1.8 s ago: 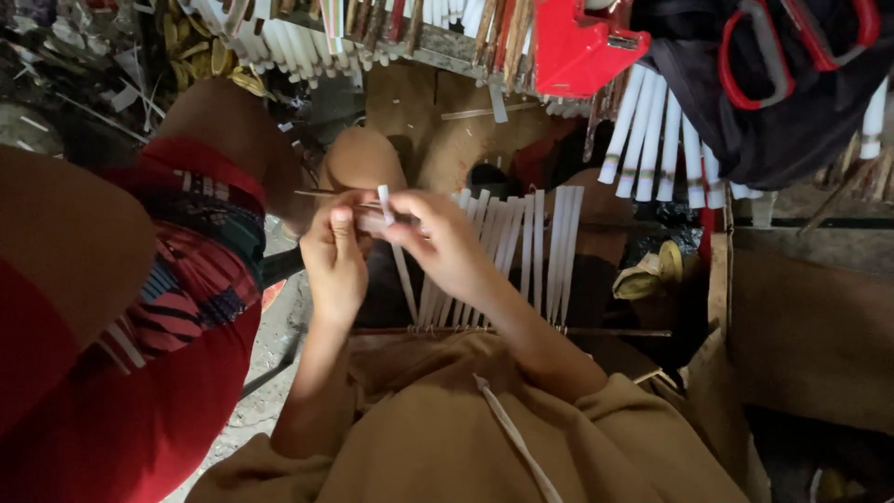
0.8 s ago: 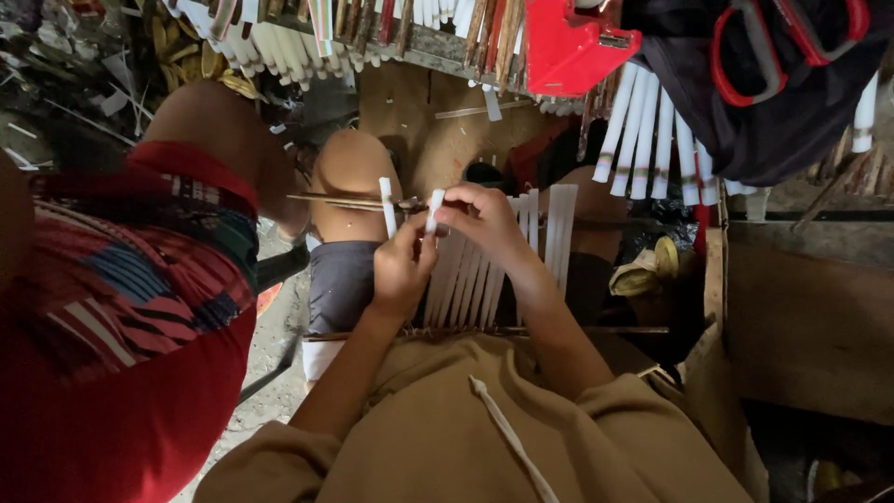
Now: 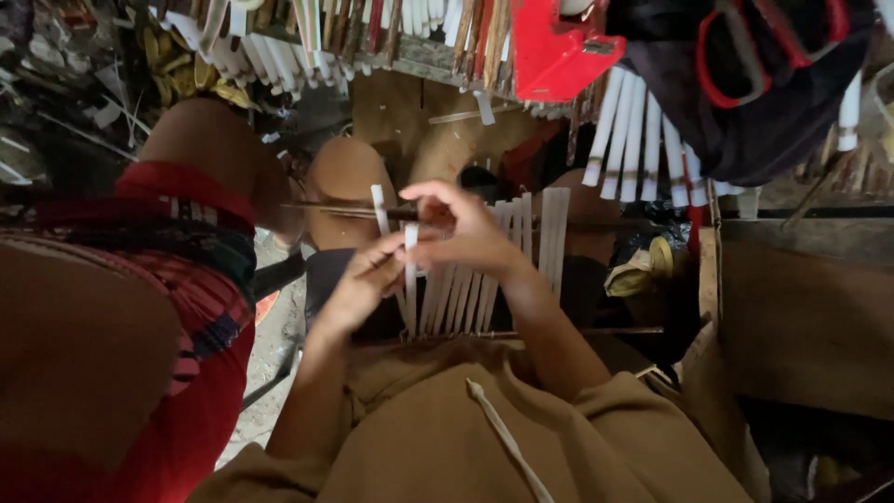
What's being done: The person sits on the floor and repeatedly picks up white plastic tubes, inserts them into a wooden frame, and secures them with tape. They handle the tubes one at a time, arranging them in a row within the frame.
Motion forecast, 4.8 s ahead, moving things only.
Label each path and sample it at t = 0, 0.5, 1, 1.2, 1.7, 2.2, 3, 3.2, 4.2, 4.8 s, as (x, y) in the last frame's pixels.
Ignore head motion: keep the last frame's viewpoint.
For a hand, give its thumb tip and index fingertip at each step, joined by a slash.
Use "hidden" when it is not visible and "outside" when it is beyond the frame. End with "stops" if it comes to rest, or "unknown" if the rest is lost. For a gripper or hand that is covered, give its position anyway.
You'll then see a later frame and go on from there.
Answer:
white tube: (411, 277) (397, 255) stops
white tube: hidden (432, 262) (432, 262) (432, 262) (432, 262) (431, 256) (427, 246) (430, 240) (394, 252) (396, 254)
strip of clear tape: hidden hidden (593, 65) (601, 30) (591, 80) (526, 143) (462, 206) (442, 209) (398, 247) (399, 250)
left hand: (408, 249)/(427, 232) (378, 232)/(357, 201) (378, 237)/(367, 220) (381, 238)/(376, 220) (386, 236)/(382, 224) (430, 204)/(461, 181) (431, 234)/(424, 198) (436, 233)/(428, 211) (411, 266)/(397, 243) (414, 267)/(398, 244)
right hand: (405, 262)/(407, 199) (596, 40)/(590, 24) (581, 67)/(600, 105) (600, 22)/outside (593, 70)/(709, 7) (421, 235)/(440, 250) (473, 212)/(477, 214) (448, 210)/(457, 212) (415, 236)/(425, 237) (409, 245)/(427, 242)

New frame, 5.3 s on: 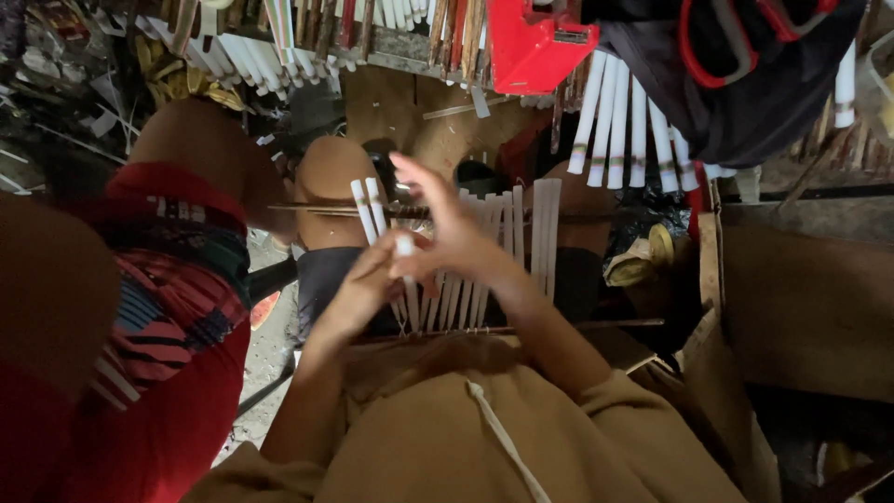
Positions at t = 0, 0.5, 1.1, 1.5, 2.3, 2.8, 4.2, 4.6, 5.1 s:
white tube: (411, 282) hidden hidden hidden (407, 253) stops
white tube: hidden hidden hidden hidden (439, 252) (420, 229) (431, 259) stops
strip of clear tape: hidden (343, 245) (396, 225) (398, 235) (478, 206) (438, 195) hidden hidden hidden
left hand: (405, 260)/(424, 242) (324, 208)/(324, 157) (385, 224)/(392, 199) (401, 240)/(398, 223) (432, 246)/(435, 247) (442, 222)/(425, 198) (359, 224)/(372, 228) (366, 226)/(375, 224) (370, 227)/(379, 225)
right hand: (386, 284)/(396, 162) (357, 255)/(365, 166) (398, 222)/(403, 230) (401, 239)/(416, 252) (489, 195)/(480, 196) (447, 198)/(455, 189) (602, 26)/(587, 15) (566, 37)/(575, 89) (569, 28)/(597, 63)

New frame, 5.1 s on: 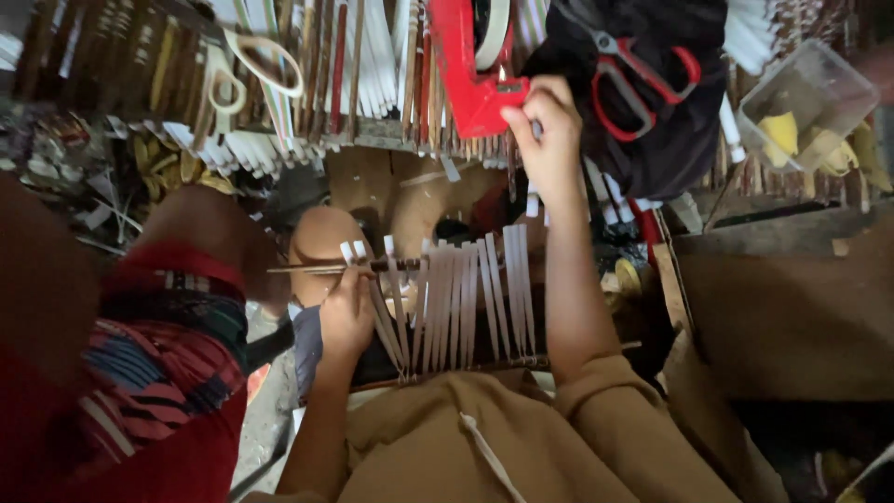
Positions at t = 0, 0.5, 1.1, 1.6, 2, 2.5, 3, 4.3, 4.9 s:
white tube: hidden hidden hidden hidden (428, 294) (427, 277) (429, 286) hidden (413, 244)
strip of clear tape: hidden hidden (375, 293) (373, 283) (457, 225) (444, 252) (432, 267) hidden hidden
left hand: (362, 281)/(370, 278) (365, 281)/(369, 283) (334, 247)/(344, 223) (343, 252)/(374, 250) (421, 270)/(419, 280) (431, 271)/(423, 254) (436, 276)/(425, 260) (356, 260)/(359, 229) (434, 299)/(436, 296)
right hand: (509, 105)/(535, 128) (501, 48)/outside (381, 299)/(382, 308) (374, 286)/(398, 291) (463, 241)/(459, 251) (455, 252)/(462, 253) (428, 259)/(429, 253) (364, 294)/(358, 234) (470, 240)/(468, 203)

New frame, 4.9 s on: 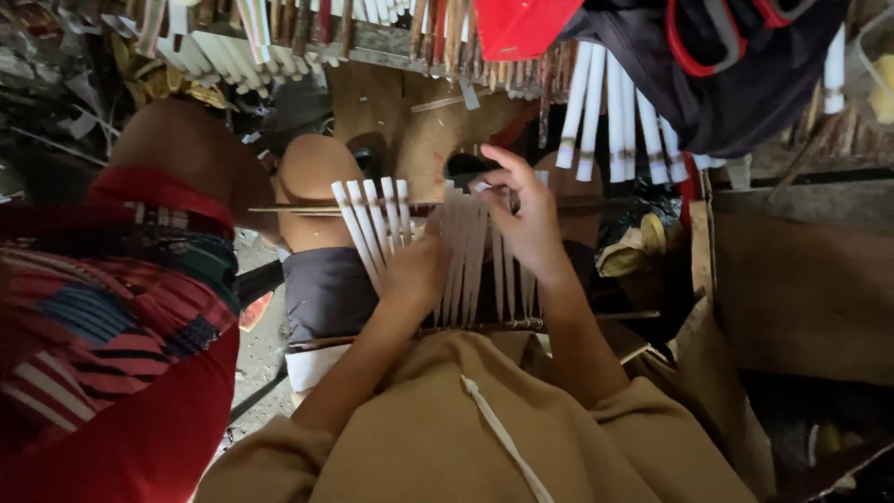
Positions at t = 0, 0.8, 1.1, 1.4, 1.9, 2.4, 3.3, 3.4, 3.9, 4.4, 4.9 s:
white tube: (446, 245) (441, 232) (432, 234) (443, 240) (414, 263) (422, 273) (436, 265) stops
strip of clear tape: (479, 186) (461, 205) (451, 205) (452, 210) (415, 232) hidden hidden hidden hidden hidden hidden
strip of clear tape: hidden hidden hidden hidden hidden hidden (557, 8) (562, 42) (501, 96) (439, 152) (374, 210)
left hand: (436, 254)/(438, 251) (447, 233)/(443, 204) (444, 230)/(432, 199) (445, 238)/(445, 214) (435, 248)/(421, 226) (419, 251)/(440, 225) (386, 225)/(373, 258) (387, 226)/(374, 256) (387, 230)/(375, 258) (321, 132)/(344, 99) (320, 166)/(381, 156)
right hand: (481, 193)/(482, 149) (464, 208)/(458, 170) (465, 207)/(457, 169) (458, 208)/(446, 190) (418, 230)/(422, 224) (406, 264)/(411, 190) (549, 2)/(576, 55) (554, 35)/(573, 72) outside (399, 196)/(396, 208) (380, 214)/(406, 214)

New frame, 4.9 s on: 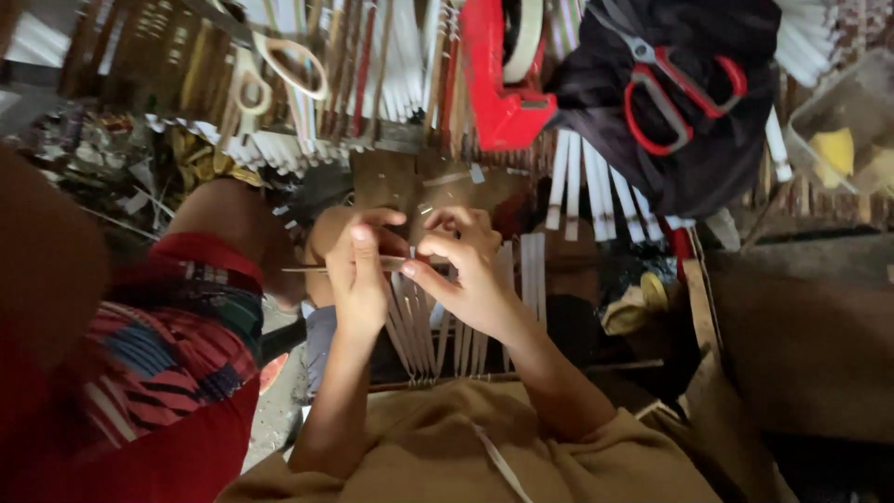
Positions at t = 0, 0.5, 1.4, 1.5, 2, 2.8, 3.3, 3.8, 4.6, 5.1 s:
white tube: hidden (462, 278) (443, 309) (438, 298) (452, 326) (440, 325) hidden hidden hidden hidden
white tube: hidden hidden hidden hidden hidden hidden (482, 278) (483, 287) (461, 319) (466, 326)
strip of clear tape: (395, 261) (494, 266) (451, 284) (450, 285) hidden hidden hidden hidden hidden hidden
strip of clear tape: hidden hidden hidden hidden hidden (424, 279) (503, 264) (496, 270) (466, 296) hidden
left hand: (354, 225)/(402, 218) (458, 311)/(458, 318) (463, 303)/(452, 288) (459, 316)/(447, 295) (447, 297)/(465, 283) (390, 266)/(410, 266) (483, 295)/(482, 254) (484, 301)/(481, 269) (483, 310)/(473, 286) (422, 271)/(428, 276)
right hand: (400, 264)/(422, 265) (500, 268)/(499, 276) (463, 280)/(463, 278) (453, 286)/(461, 285) (410, 325)/(432, 220) (438, 273)/(427, 268) (511, 267)/(516, 255) (489, 273)/(492, 263) (472, 288)/(476, 278) (505, 181)/(520, 148)

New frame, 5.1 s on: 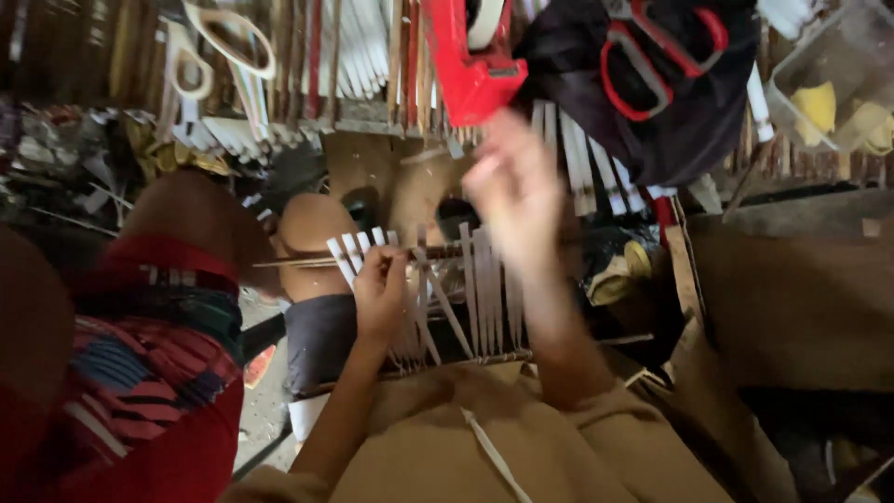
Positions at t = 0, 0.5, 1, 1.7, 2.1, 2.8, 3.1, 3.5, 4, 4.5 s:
white tube: hidden hidden hidden hidden hidden (473, 257) (469, 266) (447, 291) (432, 297) (435, 322)
strip of clear tape: hidden (497, 78) (446, 162) (378, 273) (378, 270) (493, 241) (476, 246) (451, 266) (435, 272) hidden
left hand: (398, 256)/(405, 260) (407, 264)/(417, 281) (413, 265)/(420, 285) (336, 227)/(353, 187) (347, 235)/(379, 223) (462, 277)/(471, 237) (467, 267)/(463, 246) (474, 279)/(457, 257) (449, 280)/(444, 265) (351, 234)/(370, 217)
right hand: (474, 156)/(488, 118) (488, 80)/(518, 123) (480, 30)/outside (387, 283)/(390, 299) (379, 275)/(400, 275) (501, 245)/(510, 240) (468, 246)/(478, 240) (452, 261)/(467, 264) (443, 268)/(452, 264) (394, 263)/(405, 192)

